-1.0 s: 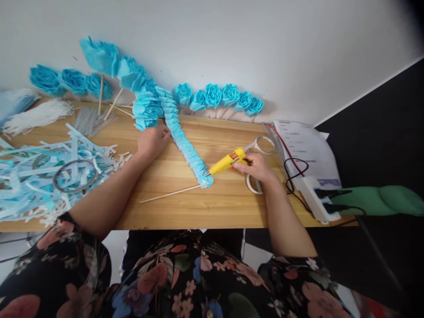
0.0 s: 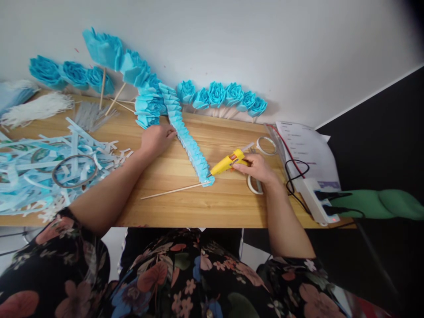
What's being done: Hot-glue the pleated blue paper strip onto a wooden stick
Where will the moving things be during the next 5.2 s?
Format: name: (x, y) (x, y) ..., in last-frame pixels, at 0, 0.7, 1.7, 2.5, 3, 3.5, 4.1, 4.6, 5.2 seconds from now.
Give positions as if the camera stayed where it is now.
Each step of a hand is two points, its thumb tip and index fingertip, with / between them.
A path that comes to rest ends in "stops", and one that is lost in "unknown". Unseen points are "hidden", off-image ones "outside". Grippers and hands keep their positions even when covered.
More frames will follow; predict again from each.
left hand: (174, 133)/(174, 132) (174, 131)/(175, 131) (180, 130)/(182, 131) (182, 117)/(179, 123) stops

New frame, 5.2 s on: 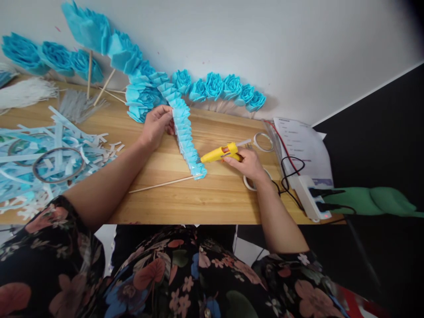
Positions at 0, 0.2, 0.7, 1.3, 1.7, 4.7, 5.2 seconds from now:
yellow hot glue gun: (222, 154) (225, 151) (223, 151) (217, 151) (210, 143) (210, 143) (213, 142)
right hand: (223, 158)/(223, 155) (226, 156)/(225, 156) (224, 157)/(224, 156) (217, 154)/(226, 159) (213, 145)/(217, 147) stops

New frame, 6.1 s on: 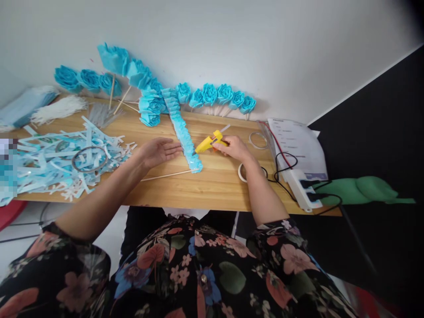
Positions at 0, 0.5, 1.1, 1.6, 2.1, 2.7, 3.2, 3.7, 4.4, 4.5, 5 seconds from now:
yellow hot glue gun: (209, 142) (210, 143) (210, 143) (211, 142) (211, 143) (215, 141) (217, 138) (212, 141) (214, 141) (213, 141) (216, 138)
pleated blue paper strip: (181, 132) (190, 134) (183, 131) (183, 131) (183, 129) (183, 131) (182, 131) (182, 132) (182, 132) (182, 132) (183, 136)
left hand: (171, 141)/(173, 140) (186, 135)/(186, 138) (166, 101)/(167, 96) (165, 103)/(167, 104) (161, 104)/(160, 107) (160, 102)/(160, 107) (158, 98)/(157, 106) (157, 100)/(157, 106) (161, 109)/(159, 102) (160, 109)/(160, 105) (163, 110)/(163, 105)

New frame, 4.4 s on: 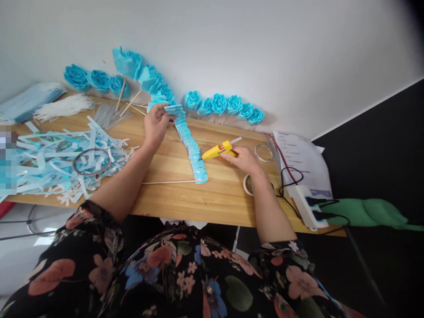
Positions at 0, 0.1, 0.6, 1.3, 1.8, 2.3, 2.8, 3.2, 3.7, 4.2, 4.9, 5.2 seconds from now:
yellow hot glue gun: (219, 150) (219, 150) (222, 147) (218, 151) (218, 150) (217, 151) (217, 149) (217, 150) (224, 149) (221, 147) (228, 146) (225, 149)
thin wooden stick: (170, 182) (170, 182) (170, 182) (170, 182) (170, 182) (170, 182) (170, 182) (170, 182) (175, 182) (176, 181) (180, 180) (180, 181)
left hand: (169, 114)/(167, 107) (168, 114)/(168, 111) (170, 116)/(171, 111) (172, 121)/(175, 114) (175, 124)/(177, 122) (170, 116)/(171, 116) (173, 119)/(175, 115) (177, 125)/(177, 124) (164, 102)/(161, 108) (169, 101)/(166, 108) (176, 106)/(171, 114) (175, 107)/(169, 114)
right hand: (220, 155)/(220, 150) (220, 154)/(220, 151) (223, 152)/(222, 151) (219, 155)/(219, 152) (219, 155)/(219, 152) (218, 155)/(219, 151) (218, 154)/(219, 151) (219, 155)/(219, 151) (225, 153)/(228, 153) (220, 153)/(224, 151) (228, 151)/(231, 154) (225, 153)/(228, 154)

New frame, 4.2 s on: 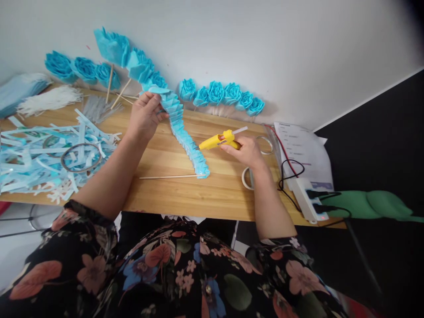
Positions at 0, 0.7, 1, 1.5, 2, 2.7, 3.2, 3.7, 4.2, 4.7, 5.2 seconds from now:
yellow hot glue gun: (219, 140) (225, 138) (222, 141) (229, 134) (227, 135) (225, 135) (223, 137) (222, 137) (224, 135) (219, 137) (219, 136)
left hand: (160, 90)/(158, 98) (168, 96)/(163, 105) (168, 97)/(162, 105) (165, 96)/(163, 106) (174, 105)/(166, 101) (169, 104)/(160, 105) (167, 101)/(162, 106) stops
right hand: (217, 146)/(221, 144) (225, 144)/(229, 147) (223, 146)/(226, 147) (229, 138)/(233, 146) (229, 137)/(234, 148) (227, 138)/(233, 147) (225, 141)/(230, 149) (225, 141)/(229, 149) (227, 138)/(231, 148) (221, 141)/(224, 148) (221, 141)/(223, 147)

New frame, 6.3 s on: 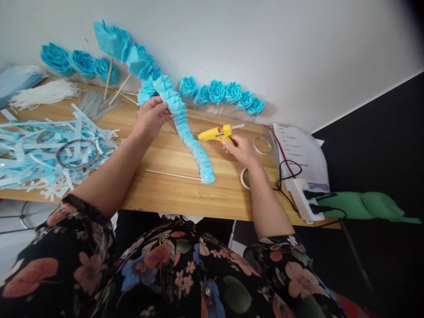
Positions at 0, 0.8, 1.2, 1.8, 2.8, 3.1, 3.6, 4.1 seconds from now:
yellow hot glue gun: (217, 134) (211, 135) (212, 134) (219, 132) (214, 132) (212, 133) (207, 133) (207, 130)
right hand: (220, 140)/(220, 145) (214, 142)/(213, 143) (215, 141)/(215, 142) (222, 138)/(222, 144) (216, 141)/(216, 143) (216, 142)/(215, 142) (210, 142)/(209, 141) (209, 142)/(208, 135)

